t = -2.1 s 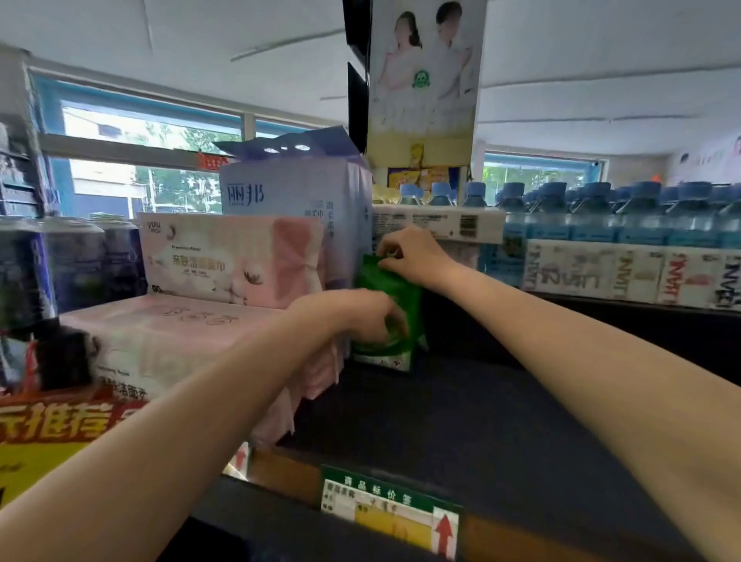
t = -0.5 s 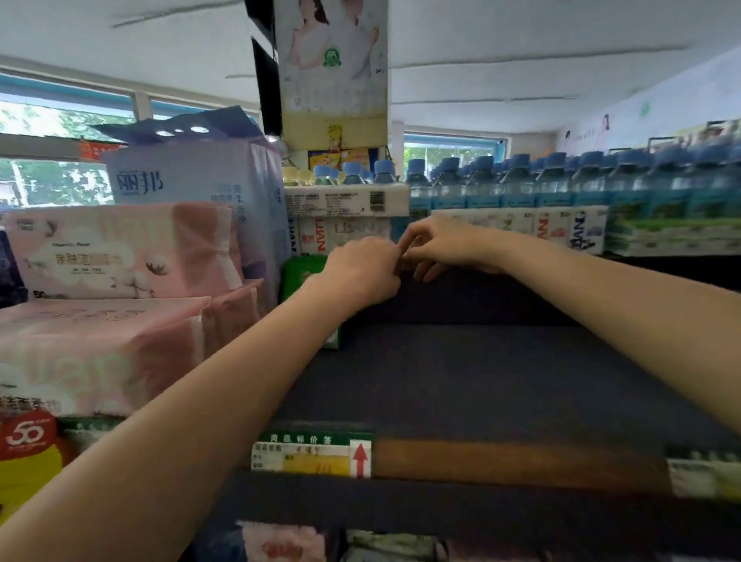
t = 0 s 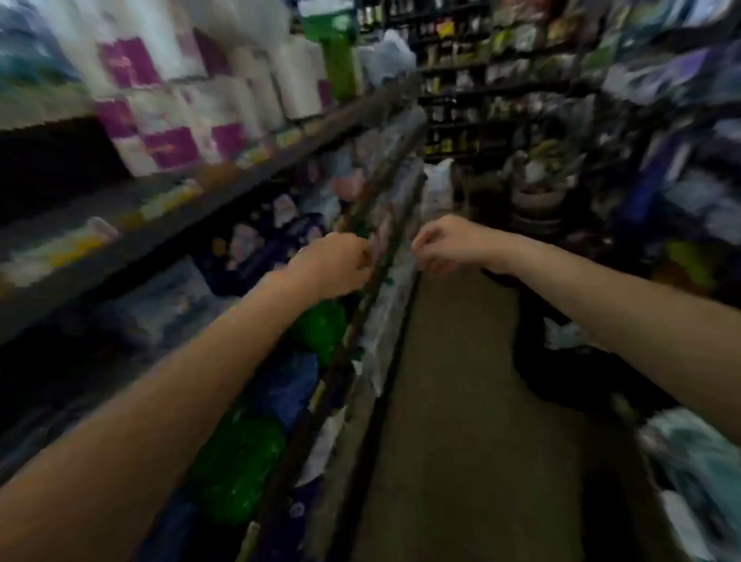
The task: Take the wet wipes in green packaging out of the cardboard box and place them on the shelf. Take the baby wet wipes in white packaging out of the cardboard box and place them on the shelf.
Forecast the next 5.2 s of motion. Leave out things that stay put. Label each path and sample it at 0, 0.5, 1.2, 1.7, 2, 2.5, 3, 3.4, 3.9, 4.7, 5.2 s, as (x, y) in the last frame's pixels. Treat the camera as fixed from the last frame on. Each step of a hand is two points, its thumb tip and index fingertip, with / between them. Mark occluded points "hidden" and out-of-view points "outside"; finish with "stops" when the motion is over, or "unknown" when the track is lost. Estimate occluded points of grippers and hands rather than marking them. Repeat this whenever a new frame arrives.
green wet wipes pack: hidden outside outside outside outside (736, 540) (607, 391) (236, 296) hidden hidden hidden
left hand: (366, 265)/(367, 262) outside outside outside outside outside/(734, 533) (563, 360)/(613, 379) (237, 287)/(222, 267) unknown
right hand: (417, 254)/(414, 260) outside outside outside outside outside (658, 390)/(617, 375) (246, 355)/(255, 261) unknown

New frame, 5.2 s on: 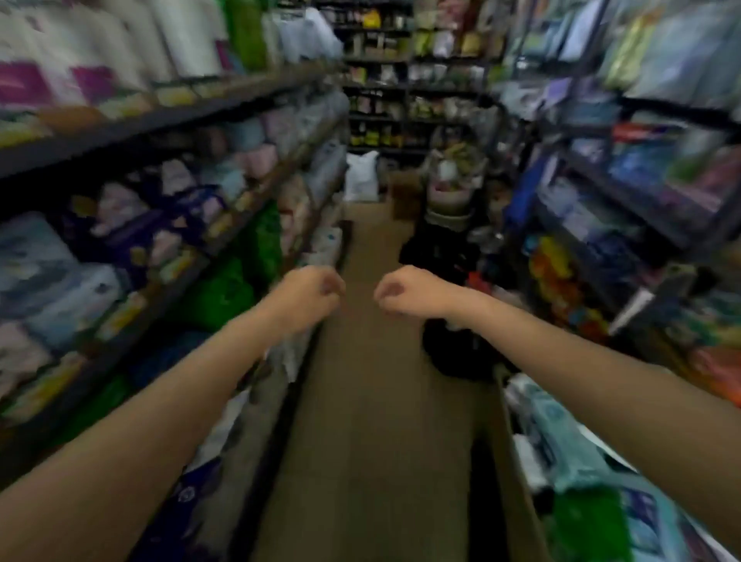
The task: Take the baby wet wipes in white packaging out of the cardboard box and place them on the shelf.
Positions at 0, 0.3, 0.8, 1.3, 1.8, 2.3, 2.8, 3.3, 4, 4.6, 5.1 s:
large white baby wipes bag: (627, 391) (627, 391) (624, 392) (612, 400) (653, 399) (562, 286) outside outside outside outside outside
left hand: (335, 295)/(345, 290) (494, 354)/(498, 385) (579, 360)/(580, 356) (553, 382)/(554, 385) (649, 383)/(604, 373) (536, 267)/(530, 276) outside outside outside outside (453, 284)/(458, 263)
right hand: (379, 303)/(374, 307) (626, 379)/(621, 384) (618, 381)/(652, 369) (572, 369)/(555, 360) (637, 365)/(645, 364) (546, 239)/(541, 246) outside outside outside (25, 31)/(19, 52) (522, 301)/(521, 302)

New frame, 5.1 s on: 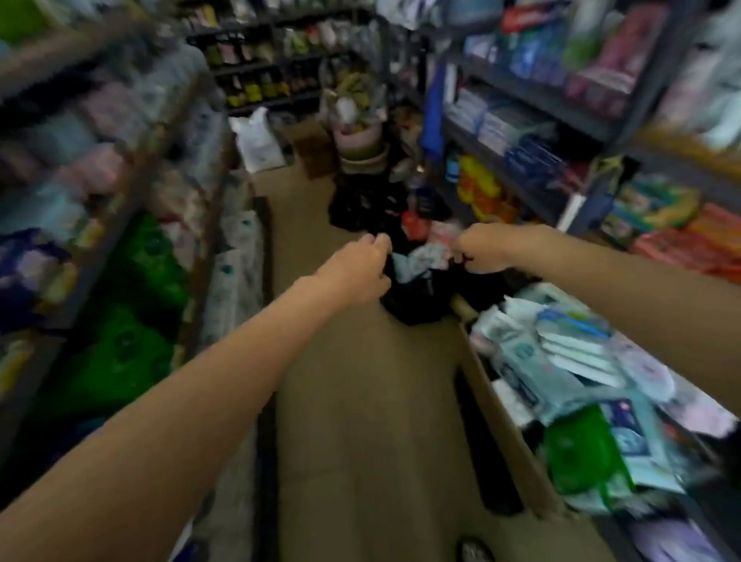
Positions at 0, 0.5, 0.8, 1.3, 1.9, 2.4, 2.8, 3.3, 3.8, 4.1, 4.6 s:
stack of small white baby wipes packs: (577, 350) (577, 350) (577, 350) (566, 339) (542, 309) (521, 333) (491, 287) (193, 190) outside hidden outside
small white baby wipes pack: (582, 371) (582, 371) (582, 371) (582, 371) (582, 371) (564, 360) (535, 235) (232, 175) outside outside outside
left hand: (384, 276)/(382, 245) (533, 332)/(526, 320) (532, 340)/(525, 331) (546, 360)/(532, 353) (533, 300)/(533, 307) (517, 322)/(490, 317) (482, 272)/(466, 274) (163, 143)/(171, 145) outside unknown
right hand: (468, 264)/(467, 263) (585, 336)/(584, 333) (561, 352)/(560, 327) (578, 371)/(567, 337) (560, 328)/(544, 306) (580, 373)/(574, 355) (527, 245)/(553, 239) (197, 184)/(201, 115) outside unknown

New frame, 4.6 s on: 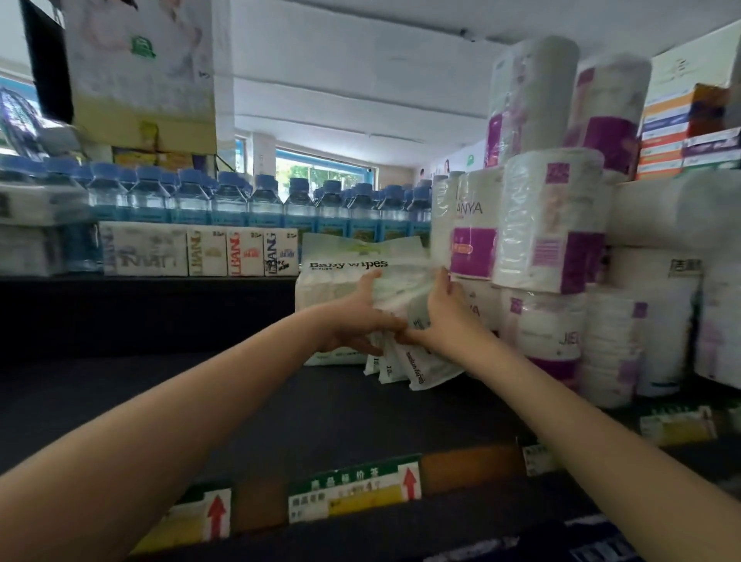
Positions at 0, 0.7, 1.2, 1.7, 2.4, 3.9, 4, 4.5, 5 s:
stack of small white baby wipes packs: (399, 336) (412, 336) (402, 366) stops
small white baby wipes pack: (423, 342) (429, 342) (410, 364) stops
left hand: (407, 330)/(386, 270) (399, 338)/(380, 278) (404, 317)/(427, 270) unknown
right hand: (389, 336)/(436, 258) (434, 316)/(423, 272) (468, 345)/(441, 301) unknown

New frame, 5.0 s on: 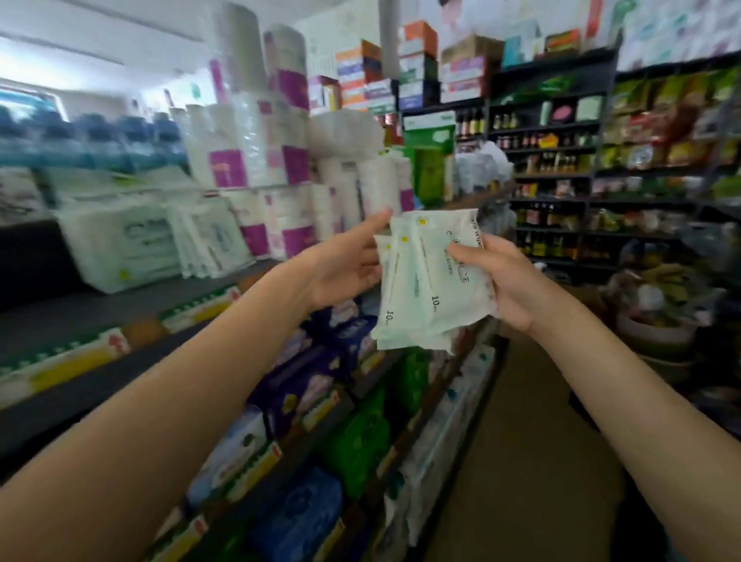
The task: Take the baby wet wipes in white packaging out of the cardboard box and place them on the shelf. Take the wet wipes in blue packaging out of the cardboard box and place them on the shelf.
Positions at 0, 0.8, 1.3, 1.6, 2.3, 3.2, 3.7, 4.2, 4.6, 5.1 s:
small white baby wipes pack: (396, 295) (135, 252) (153, 253) (141, 255) hidden hidden hidden hidden hidden (113, 258)
pair of small white baby wipes packs: (446, 276) (170, 227) (184, 241) (179, 243) hidden hidden hidden hidden hidden (146, 255)
light blue wet wipes pack: hidden hidden hidden hidden hidden outside outside (676, 498) (294, 205) outside
left hand: (396, 219)/(412, 243) (147, 243)/(136, 234) (165, 266)/(174, 260) (156, 253)/(139, 248) (514, 370)/(514, 361) outside outside (696, 536)/(641, 480) (283, 246)/(273, 190) outside
right hand: (445, 251)/(431, 240) (155, 215)/(154, 197) (179, 245)/(181, 193) (182, 237)/(177, 194) (544, 387)/(545, 382) outside outside (723, 524)/(679, 437) (282, 248)/(317, 165) outside

